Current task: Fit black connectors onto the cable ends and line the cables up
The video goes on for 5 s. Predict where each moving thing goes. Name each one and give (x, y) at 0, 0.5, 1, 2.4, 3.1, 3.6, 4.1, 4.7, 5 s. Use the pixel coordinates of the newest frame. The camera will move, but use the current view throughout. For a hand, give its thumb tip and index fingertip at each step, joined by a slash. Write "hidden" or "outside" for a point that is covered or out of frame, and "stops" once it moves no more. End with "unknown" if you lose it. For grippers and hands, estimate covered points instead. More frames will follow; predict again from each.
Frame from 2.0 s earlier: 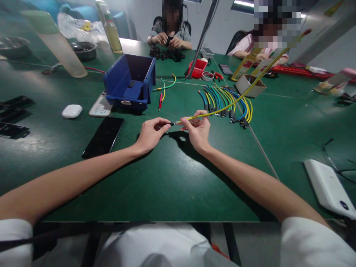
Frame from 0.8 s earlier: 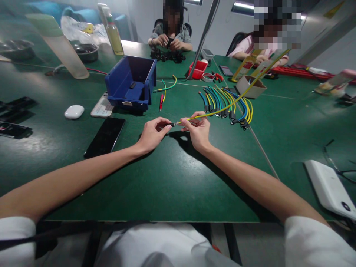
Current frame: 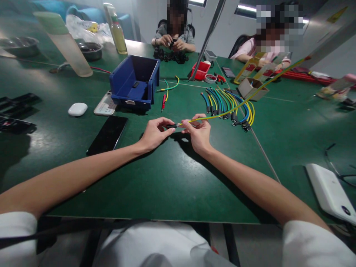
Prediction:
left hand: (176, 131)/(174, 126) (176, 130)/(174, 126) (176, 130)/(174, 127) (176, 131)/(175, 125) (171, 131)/(176, 125) (168, 132)/(176, 125) stops

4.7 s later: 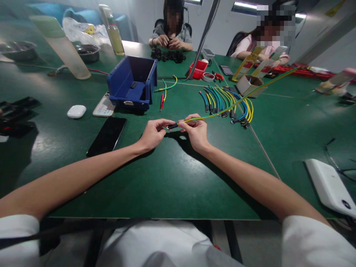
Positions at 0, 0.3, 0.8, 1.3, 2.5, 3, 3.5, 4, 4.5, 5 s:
yellow-green cable: (243, 99) (243, 99) (242, 99) (245, 98) (209, 105) (200, 99) (200, 101) (201, 99) (202, 99) (208, 94)
left hand: (166, 133)/(176, 124) (165, 133)/(176, 124) (166, 133)/(176, 124) (170, 131)/(176, 124) (174, 129)/(175, 131) (176, 132)/(175, 134) (176, 132)/(175, 133) (176, 132)/(175, 134) (175, 130)/(175, 133) (175, 129)/(175, 131)
right hand: (179, 122)/(187, 121) (179, 122)/(187, 121) (179, 122)/(187, 121) (179, 123)/(187, 121) (178, 122)/(183, 118) (178, 122)/(181, 110) (178, 122)/(181, 109) (177, 123)/(180, 110) (179, 122)/(182, 110) (179, 121)/(184, 107)

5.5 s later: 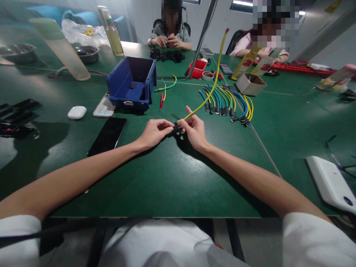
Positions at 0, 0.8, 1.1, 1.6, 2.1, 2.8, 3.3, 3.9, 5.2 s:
yellow-green cable: (214, 86) (209, 88) (206, 90) (207, 87) (205, 87) (207, 87) (211, 83) (211, 85) (197, 85)
right hand: (179, 120)/(183, 107) (180, 119)/(191, 105) (180, 120)/(191, 105) (180, 120)/(190, 105) (180, 120)/(190, 105) (180, 120)/(188, 109) (179, 121)/(188, 113) (179, 121)/(188, 114) (174, 126)/(187, 104)

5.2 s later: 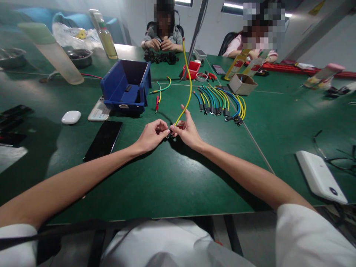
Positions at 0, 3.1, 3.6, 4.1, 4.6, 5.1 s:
yellow-green cable: (191, 87) (259, 100) (263, 103) (254, 106) (251, 108) (250, 109)
black connector sleeve: (171, 132) (253, 125) (262, 126) (251, 130) (243, 128) (243, 128)
right hand: (170, 128)/(181, 106) (254, 121)/(259, 113) (261, 123)/(266, 115) (250, 128)/(249, 125) (243, 127)/(244, 127) (243, 126)/(244, 129)

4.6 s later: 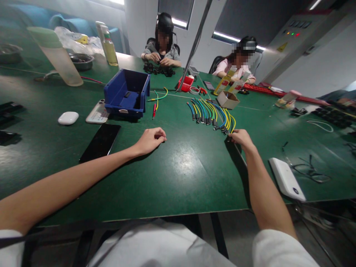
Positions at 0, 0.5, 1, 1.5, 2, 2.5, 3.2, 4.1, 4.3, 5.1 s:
left hand: (165, 138)/(166, 139) (166, 138)/(166, 139) (165, 137)/(165, 138) (150, 119)/(154, 117) (124, 94)/(131, 94) (134, 108)/(133, 108) (132, 102)/(134, 101) (159, 135)/(162, 133) stops
right hand: (228, 136)/(229, 136) (228, 135)/(229, 137) (230, 133)/(232, 130) (220, 129)/(218, 129) (206, 133)/(204, 132) (203, 132)/(201, 132) (174, 114)/(173, 117) (154, 105)/(159, 112) (154, 105)/(158, 111) (159, 104)/(164, 108)

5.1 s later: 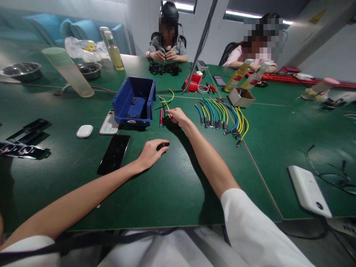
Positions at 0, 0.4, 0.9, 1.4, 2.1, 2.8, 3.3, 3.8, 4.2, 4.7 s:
yellow-green cable: (167, 105) (171, 106) (173, 109) (178, 119) (186, 116) (210, 124) (216, 125) (216, 134) (215, 135) (217, 141)
right hand: (166, 112)/(170, 116) (169, 111)/(173, 115) (170, 113)/(176, 118) (180, 125)/(184, 129) (183, 137)/(185, 140) (184, 140)/(188, 140) (185, 138)/(189, 140) (185, 140)/(190, 141) (185, 141)/(190, 141) (183, 143)/(189, 143)

